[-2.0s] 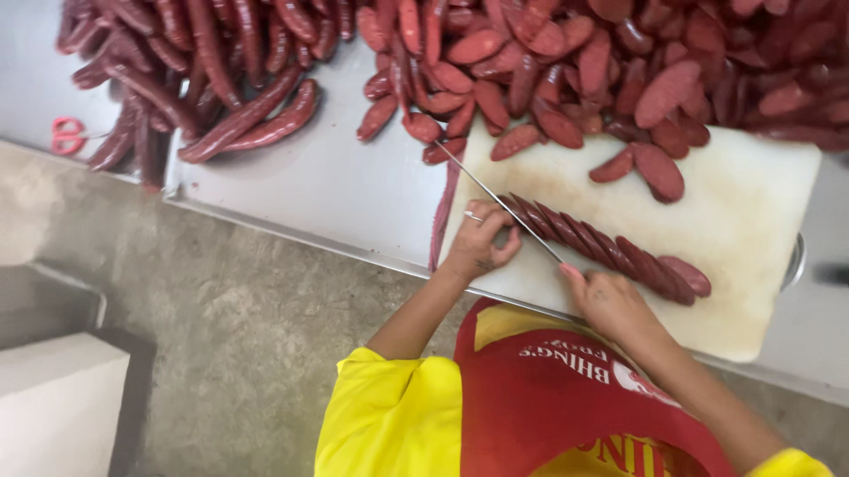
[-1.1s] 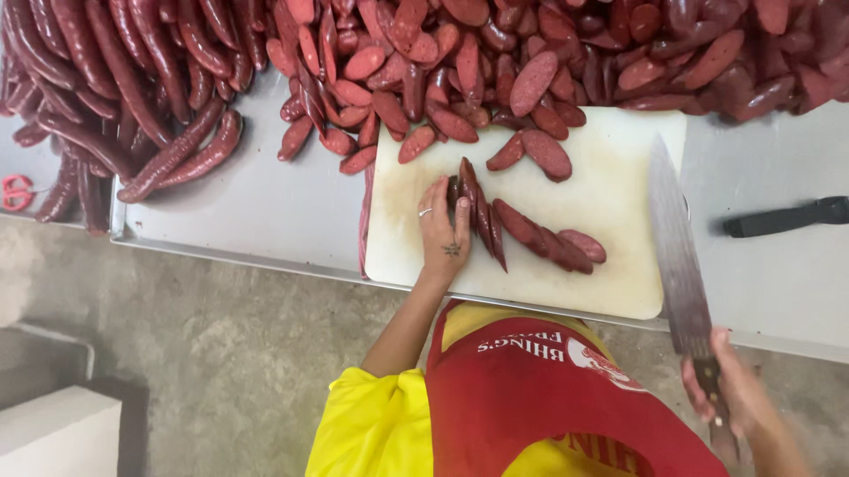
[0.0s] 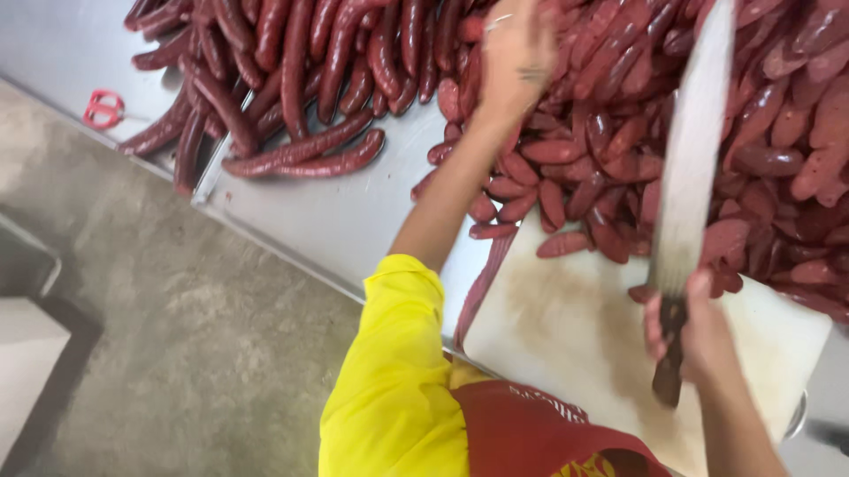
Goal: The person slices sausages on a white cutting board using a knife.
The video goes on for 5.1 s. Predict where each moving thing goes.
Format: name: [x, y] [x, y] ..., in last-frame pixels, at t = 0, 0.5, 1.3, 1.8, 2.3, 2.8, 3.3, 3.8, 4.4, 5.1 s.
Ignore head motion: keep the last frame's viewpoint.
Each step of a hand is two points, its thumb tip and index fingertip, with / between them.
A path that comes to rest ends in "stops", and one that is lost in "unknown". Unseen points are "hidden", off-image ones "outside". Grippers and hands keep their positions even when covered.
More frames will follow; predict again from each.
large kitchen knife: [687, 192] [629, 334] [681, 359] [695, 421] outside [684, 440] [617, 358] [684, 470] [647, 412] [609, 359]
dark red sausage: hidden [453, 19] [597, 308] [603, 358] [601, 358] [600, 357] [599, 356] [599, 352] [601, 352] [608, 352]
left hand: [546, 25]/[542, 8] [455, 49]/[448, 54] [538, 342]/[544, 302] [605, 379]/[619, 355] [660, 420]/[660, 412] [651, 416]/[651, 404] [650, 411]/[652, 400] [634, 396]/[636, 381] [612, 382]/[611, 368] [599, 370]/[601, 358]
right hand: [709, 275]/[654, 307] [638, 417]/[598, 437] [700, 458]/[657, 457] outside outside outside [678, 438]/[681, 448] outside outside [664, 426]/[662, 440]

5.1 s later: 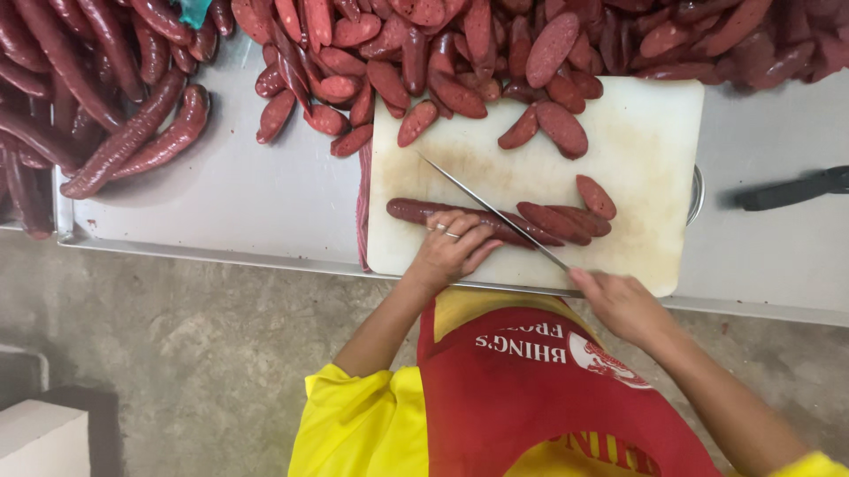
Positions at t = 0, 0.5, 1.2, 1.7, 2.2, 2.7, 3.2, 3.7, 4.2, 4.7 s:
large kitchen knife: [515, 228] [500, 227] [529, 255] [539, 263] [435, 193] [531, 273] [487, 231] [446, 223] [560, 282] [589, 275]
dark red sausage: [499, 223] [499, 222] [500, 218] [499, 215] [503, 203] [501, 207] [505, 206] [510, 213] [510, 219] [524, 208]
left hand: [498, 244]/[492, 232] [493, 240]/[486, 228] [476, 237]/[469, 227] [446, 231]/[443, 222] [443, 229]/[442, 220] [438, 228]/[429, 216] [428, 224]/[421, 216] [426, 229]/[419, 221] [428, 220]/[409, 204] [531, 218]/[473, 191]
right hand: [575, 272]/[583, 284] [562, 272]/[571, 278] [592, 300]/[610, 312] [601, 314]/[610, 317] [490, 234]/[507, 240] [596, 328]/[600, 321] [544, 269]/[558, 286] [505, 266]/[524, 281] [626, 309]/[624, 340] [645, 312]/[625, 316]

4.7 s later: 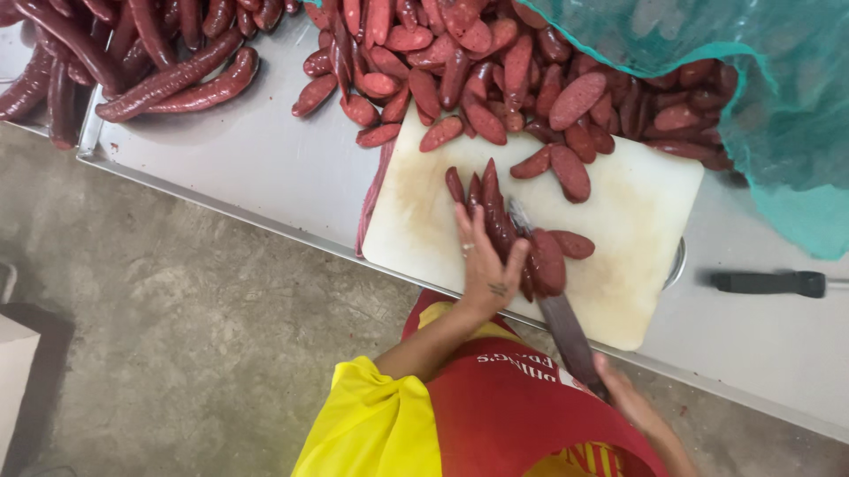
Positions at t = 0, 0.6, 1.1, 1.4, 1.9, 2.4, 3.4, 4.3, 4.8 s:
large kitchen knife: [560, 318] [527, 112] [629, 280] [619, 238] [553, 165] [501, 181] [534, 259] [509, 256] [545, 312]
dark red sausage: [515, 236] outside hidden hidden hidden hidden hidden hidden hidden
dark red sausage: [172, 81] [172, 81] [172, 81] [172, 81] [172, 81] [173, 62] [479, 230] [481, 235] [472, 230]
sausage end piece: [532, 163] [548, 194] [559, 216] [491, 155] stops
bunch of sausage slices: hidden [328, 58] [328, 58] [342, 65] [339, 9] [350, 59] stops
left hand: [519, 239]/[473, 204] [419, 38]/[379, 2] [583, 267]/[602, 263] [420, 130]/[425, 116] [407, 35]/outside [205, 74]/[191, 52] [503, 264]/[508, 236] [525, 280]/[526, 274] [516, 276]/[514, 265]
right hand: [604, 361]/[586, 366] [546, 183]/[521, 222] [603, 327]/[552, 330] [602, 295]/[550, 304] [537, 236]/[500, 256] [485, 254]/[464, 268] [594, 325]/[590, 346] [566, 310]/[573, 327] [598, 366]/[606, 380]

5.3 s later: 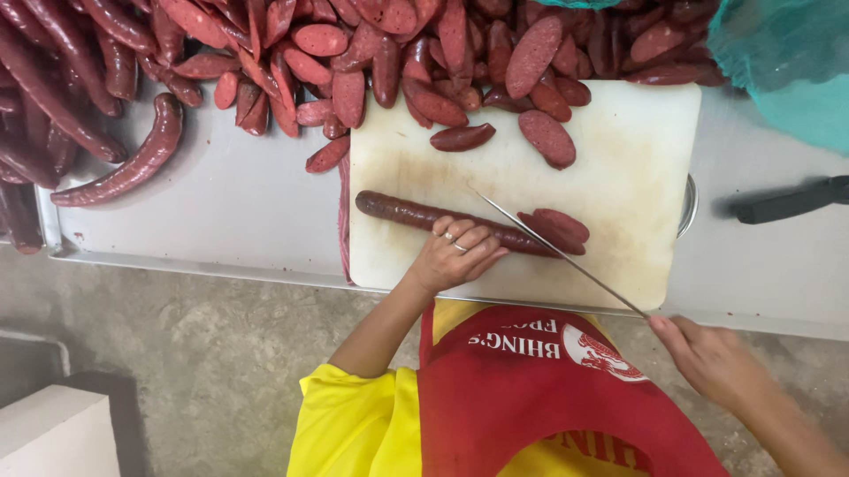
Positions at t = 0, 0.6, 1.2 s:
large kitchen knife: [581, 270] [490, 215] [452, 198]
left hand: [502, 247]/[495, 241] [481, 244]/[477, 239] [477, 237]/[469, 228]
right hand: [655, 320]/[663, 324] [563, 268]/[568, 261] [524, 249]/[545, 259]

